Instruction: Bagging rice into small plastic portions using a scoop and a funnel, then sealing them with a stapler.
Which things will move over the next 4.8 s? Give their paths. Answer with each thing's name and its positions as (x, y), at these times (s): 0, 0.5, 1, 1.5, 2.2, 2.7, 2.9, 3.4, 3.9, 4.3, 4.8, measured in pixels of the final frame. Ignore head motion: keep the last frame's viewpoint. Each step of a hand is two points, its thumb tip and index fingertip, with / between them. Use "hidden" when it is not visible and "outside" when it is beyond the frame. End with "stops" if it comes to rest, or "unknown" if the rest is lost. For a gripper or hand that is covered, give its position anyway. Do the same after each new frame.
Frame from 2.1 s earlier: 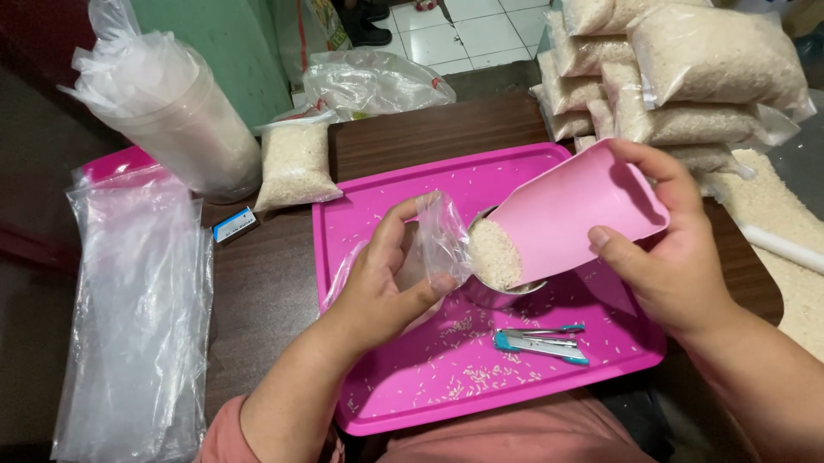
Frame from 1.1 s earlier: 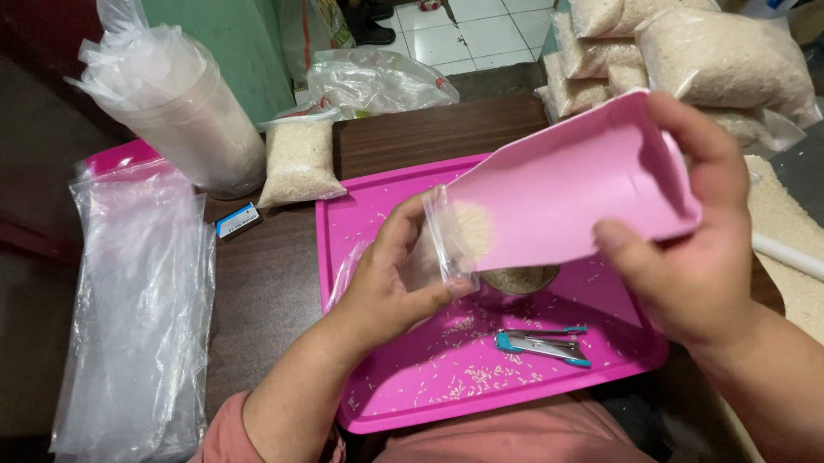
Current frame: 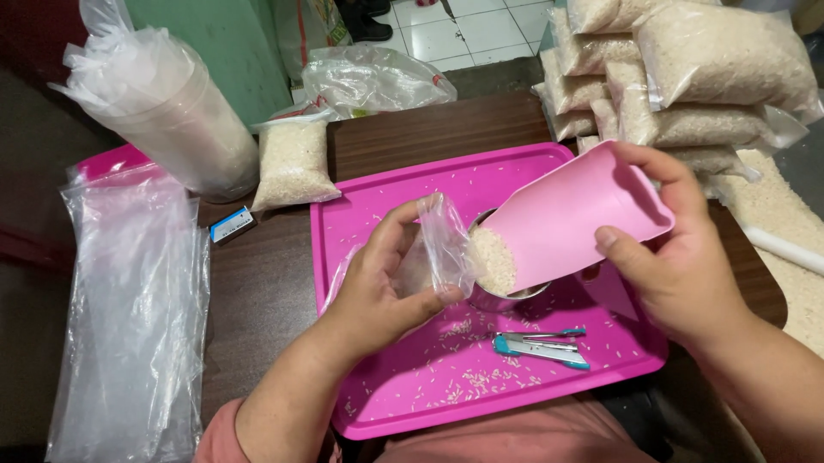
pink plastic scoop: (572, 216) (600, 208) (566, 207) (567, 217) (580, 217) (606, 181) (566, 200) (555, 224) (560, 223) (591, 211) (617, 183)
right hand: (600, 233)/(625, 153) (656, 222)/(670, 149) (592, 257)/(664, 130) (586, 246)/(597, 158) (623, 229)/(653, 155) (672, 190)/(697, 108) (601, 251)/(666, 120) (566, 263)/(571, 177) (586, 245)/(602, 167) (639, 227)/(673, 151) (692, 190)/(708, 114)

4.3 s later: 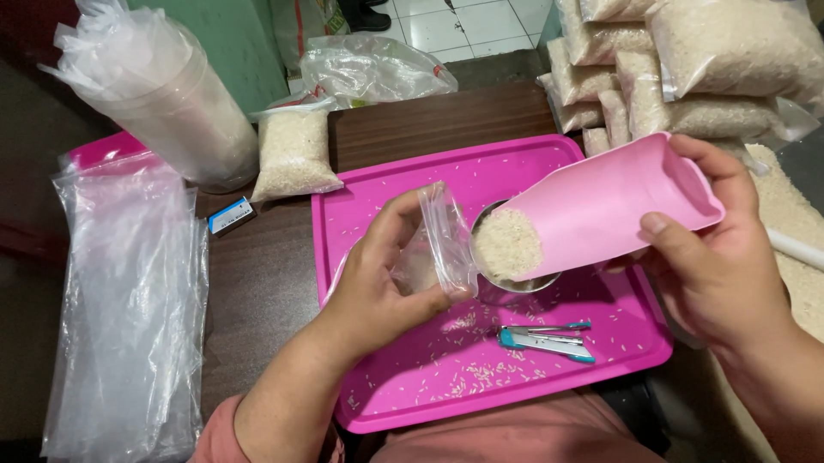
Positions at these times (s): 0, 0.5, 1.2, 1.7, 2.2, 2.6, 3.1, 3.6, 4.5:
pink plastic scoop: (596, 206) (625, 178) (622, 248) (635, 200) (575, 213) (579, 215) (612, 198) (574, 191) hidden
left hand: (465, 295)/(435, 195) (467, 296)/(441, 197) (460, 285)/(426, 187) (452, 289)/(420, 178) (460, 304)/(441, 193) (464, 305)/(443, 195) (456, 295)/(433, 189) (460, 297)/(431, 192) (454, 290)/(426, 187)
right hand: (646, 223)/(681, 146) (702, 186)/(719, 108) (618, 309)/(689, 237) (660, 259)/(726, 149) (613, 223)/(630, 148) (615, 224)/(639, 153) (677, 197)/(691, 137) (618, 230)/(683, 104) unknown

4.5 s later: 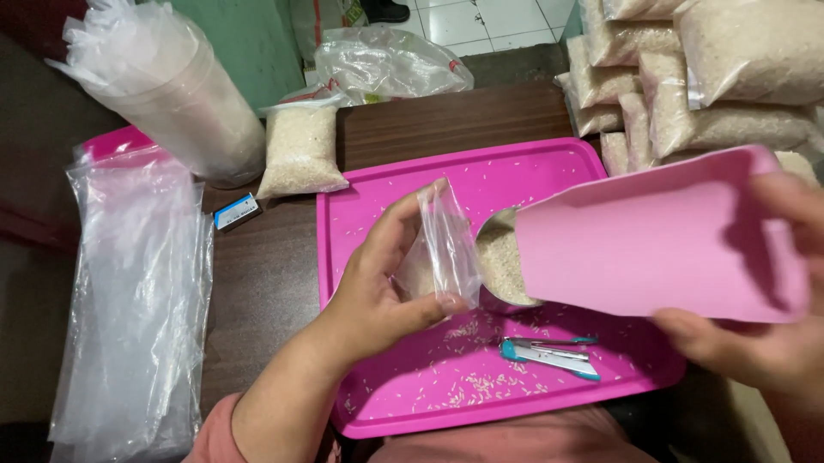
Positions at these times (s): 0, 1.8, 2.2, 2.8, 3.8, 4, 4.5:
pink plastic scoop: hidden (631, 185) (670, 244) (607, 279) (595, 354) stops
clear plastic bag with rice: (435, 256) (437, 260) (436, 262) (429, 252) (417, 264) (415, 267) (396, 288)
metal measuring cup: (503, 264) (503, 264) (503, 264) (503, 264) (539, 234) (537, 199) (439, 237)
left hand: (458, 300)/(433, 190) (462, 306)/(435, 194) (462, 308)/(438, 195) (447, 294)/(422, 186) (440, 300)/(413, 187) (444, 298)/(413, 188) (430, 298)/(405, 195)

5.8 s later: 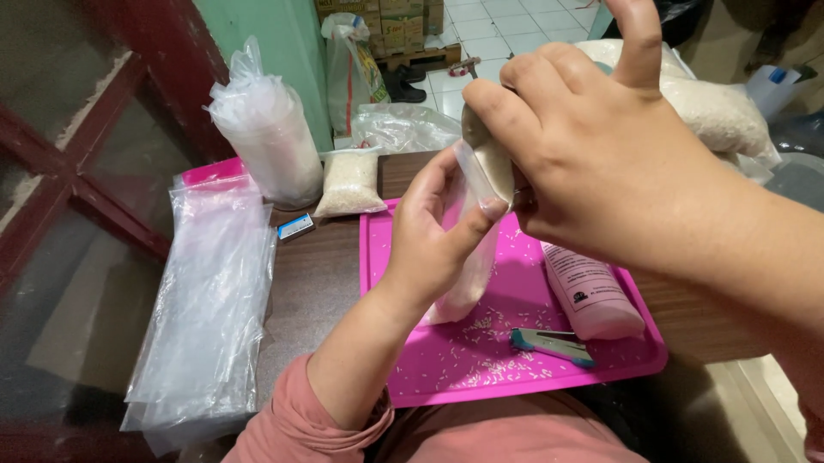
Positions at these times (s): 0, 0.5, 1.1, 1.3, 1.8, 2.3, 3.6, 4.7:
pink plastic scoop: (588, 286) (588, 286) (588, 286) (588, 286) (588, 286) (588, 286) (606, 237) (592, 199)
clear plastic bag with rice: (471, 247) (470, 248) (461, 251) (460, 251) (454, 257) (449, 249) (439, 231) (475, 219)
metal measuring cup: (496, 152) (493, 141) (477, 146) (472, 143) (465, 144) (483, 122) (588, 234) (588, 234)
left hand: (499, 201)/(478, 146) (501, 191)/(478, 134) (484, 185)/(473, 129) (483, 181)/(472, 129) (469, 184)/(461, 134) (451, 195)/(435, 131) (354, 161)/(418, 125) (431, 136)/(502, 121)
right hand: (522, 164)/(482, 94) (517, 150)/(480, 83) (512, 143)/(459, 84) (516, 132)/(458, 85) (496, 127)/(444, 106) (525, 153)/(472, 60) (640, 262)/(630, 230) (596, 151)/(583, 140)

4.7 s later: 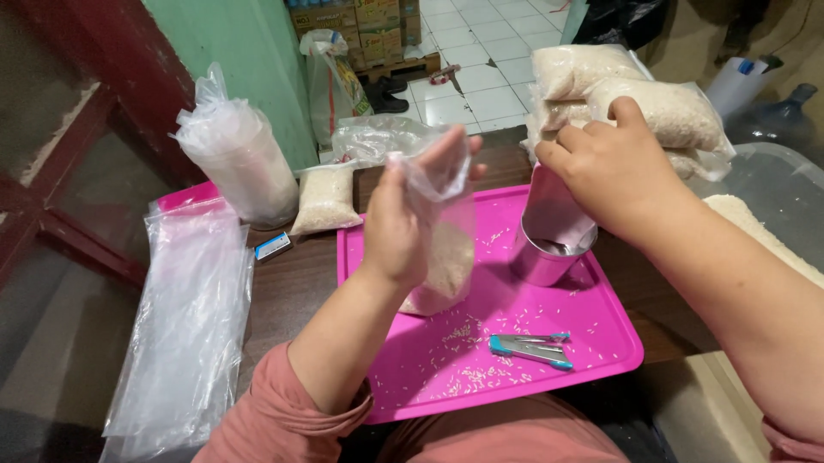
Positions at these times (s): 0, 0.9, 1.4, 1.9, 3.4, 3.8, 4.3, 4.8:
pink plastic scoop: (556, 208) (583, 185) stops
clear plastic bag with rice: (439, 237) (474, 220) (471, 219) (470, 224) (479, 224) stops
left hand: (389, 158)/(459, 139) (426, 157)/(453, 154) (412, 165)/(420, 168) (414, 178)/(424, 188) (455, 166)/(446, 142) (466, 272)/(434, 195) (465, 265)/(452, 230) (431, 253)/(436, 236)
right hand: (560, 159)/(547, 150) (517, 180)/(518, 172) (509, 206)/(533, 174) (550, 173)/(539, 175) (544, 179)/(561, 170) (544, 212)/(560, 108) (519, 250)/(515, 221) (522, 248)/(515, 222)

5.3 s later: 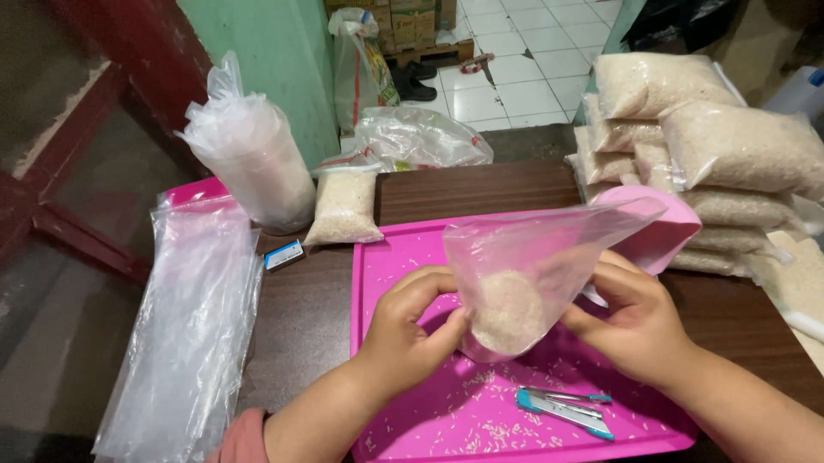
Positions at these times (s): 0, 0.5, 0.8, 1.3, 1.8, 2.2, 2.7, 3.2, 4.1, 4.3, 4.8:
clear plastic bag with rice: (515, 280) (512, 280) (513, 270) (519, 278) (506, 259) (509, 262) (514, 268) (515, 278) (525, 295) (522, 291) (508, 293)
left hand: (466, 307)/(471, 294) (462, 302)/(463, 304) (452, 298)/(450, 298) (482, 314)/(472, 292) (455, 295)/(453, 296) (484, 310)/(490, 263) (498, 298)/(497, 285) (472, 276)/(499, 247) (464, 218)/(500, 203) (453, 214)/(487, 182) (469, 280)/(487, 269)
right hand: (552, 309)/(546, 277) (559, 296)/(550, 285) (566, 297)/(569, 296) (553, 314)/(547, 268) (567, 291)/(563, 290) (542, 312)/(529, 275) (533, 311)/(526, 277) (573, 269)/(541, 259) (631, 206)/(618, 198) (646, 191)/(618, 182) (583, 279)/(560, 263)

